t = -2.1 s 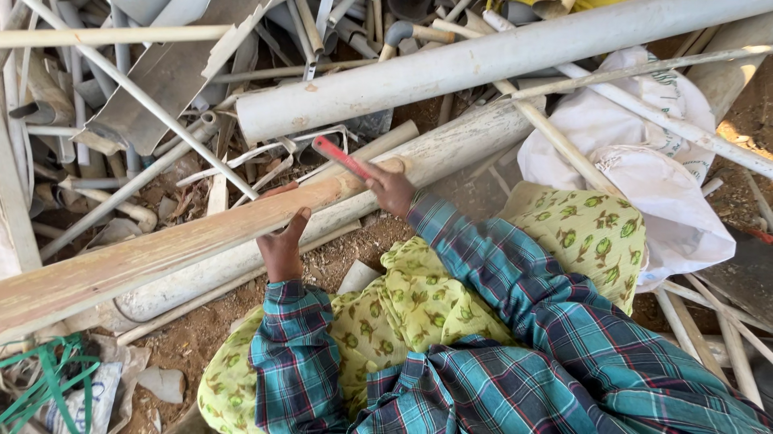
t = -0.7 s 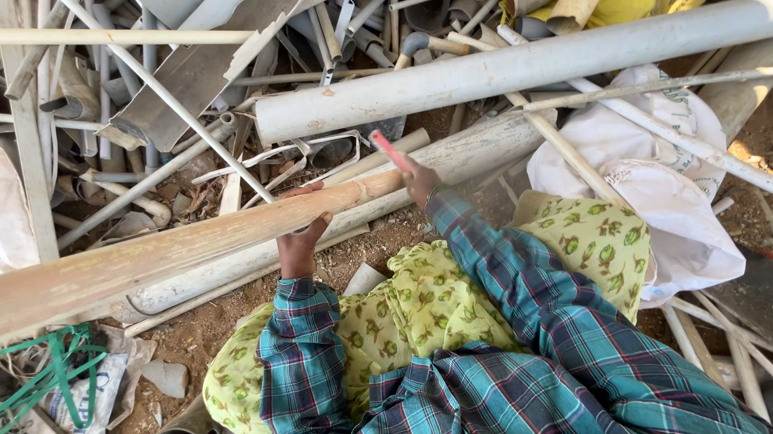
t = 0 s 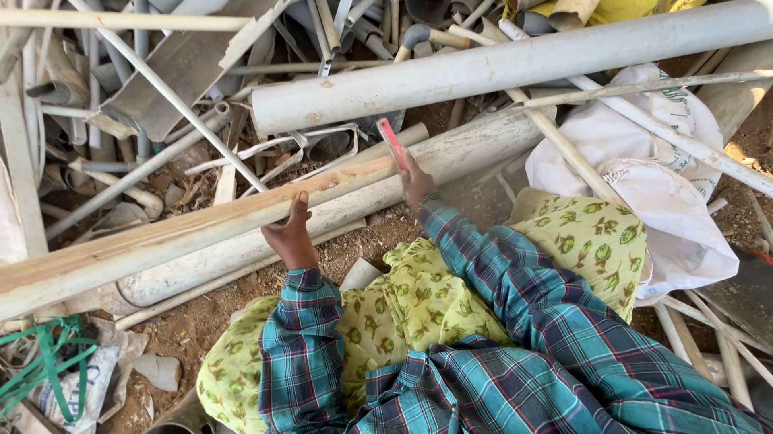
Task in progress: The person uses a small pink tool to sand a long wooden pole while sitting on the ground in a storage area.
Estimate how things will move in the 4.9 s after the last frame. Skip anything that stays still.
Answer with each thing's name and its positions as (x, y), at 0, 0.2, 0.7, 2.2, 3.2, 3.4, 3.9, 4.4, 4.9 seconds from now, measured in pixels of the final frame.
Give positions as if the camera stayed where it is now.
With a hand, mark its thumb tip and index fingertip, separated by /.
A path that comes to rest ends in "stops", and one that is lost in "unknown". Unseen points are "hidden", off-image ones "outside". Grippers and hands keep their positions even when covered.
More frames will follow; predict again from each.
long tan pipe: (205, 227) (209, 226) (209, 217) (208, 246) (212, 227) (206, 221) (208, 218) (205, 223) (194, 226)
small pink blade tool: (395, 146) (372, 155) (362, 147) (403, 149) (375, 150) (403, 148) (367, 152) (362, 148) (384, 144)
left hand: (299, 197)/(289, 202) (302, 195)/(293, 208) (305, 195)/(293, 193) (342, 218)/(325, 190) (335, 203)/(317, 181) (327, 199)/(306, 182) (308, 191)/(294, 199) (303, 192)/(290, 195) (307, 193)/(287, 190)
right hand: (393, 169)/(397, 144) (396, 174)/(397, 151) (384, 180)/(383, 153) (404, 158)/(397, 132) (394, 165)/(396, 142) (402, 164)/(405, 140) (393, 171)/(391, 153) (382, 180)/(378, 153) (398, 171)/(397, 150)

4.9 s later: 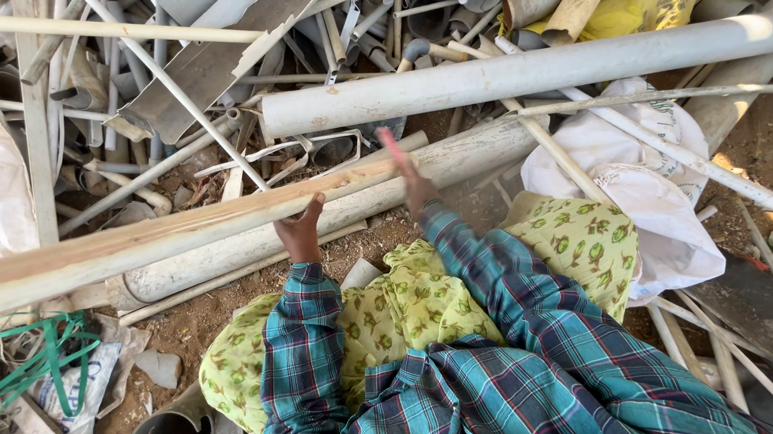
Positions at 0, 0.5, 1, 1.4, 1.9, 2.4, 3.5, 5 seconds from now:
long tan pipe: (211, 223) (228, 235) (289, 234) (303, 241) (329, 251) (338, 269) (281, 235) (433, 228)
small pink blade tool: (394, 151) (391, 159) (365, 162) (356, 171) (377, 159) (363, 181) (351, 179) (449, 192)
left hand: (319, 195)/(300, 191) (287, 203)/(263, 194) (351, 208)/(330, 191) (363, 213)/(342, 197) (368, 240)/(364, 217) (375, 252)/(380, 235) (332, 203)/(311, 197) (450, 225)/(432, 200)
right hand: (407, 176)/(407, 157) (401, 184)/(402, 159) (380, 194)/(378, 167) (381, 186)/(372, 156) (401, 190)/(381, 163) (395, 196)/(367, 171) (381, 207)/(367, 169) (437, 213)/(445, 180)

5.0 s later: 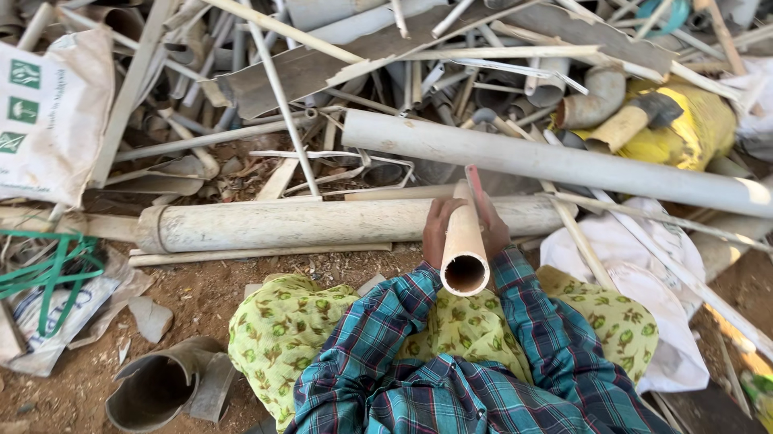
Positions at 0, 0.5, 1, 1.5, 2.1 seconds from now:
long tan pipe: (464, 229) (365, 220) (374, 233) (368, 219) (368, 216)
small pink blade tool: (478, 195) (434, 170) (419, 187) (411, 175) (452, 158)
left hand: (481, 227)/(464, 202) (407, 216)/(396, 190) (417, 219)/(407, 190) (421, 209)/(394, 188) (411, 204)/(386, 189)
right hand: (465, 216)/(475, 184) (443, 205)/(442, 174) (438, 216)/(428, 179) (441, 204)/(436, 167) (460, 193)/(461, 154)

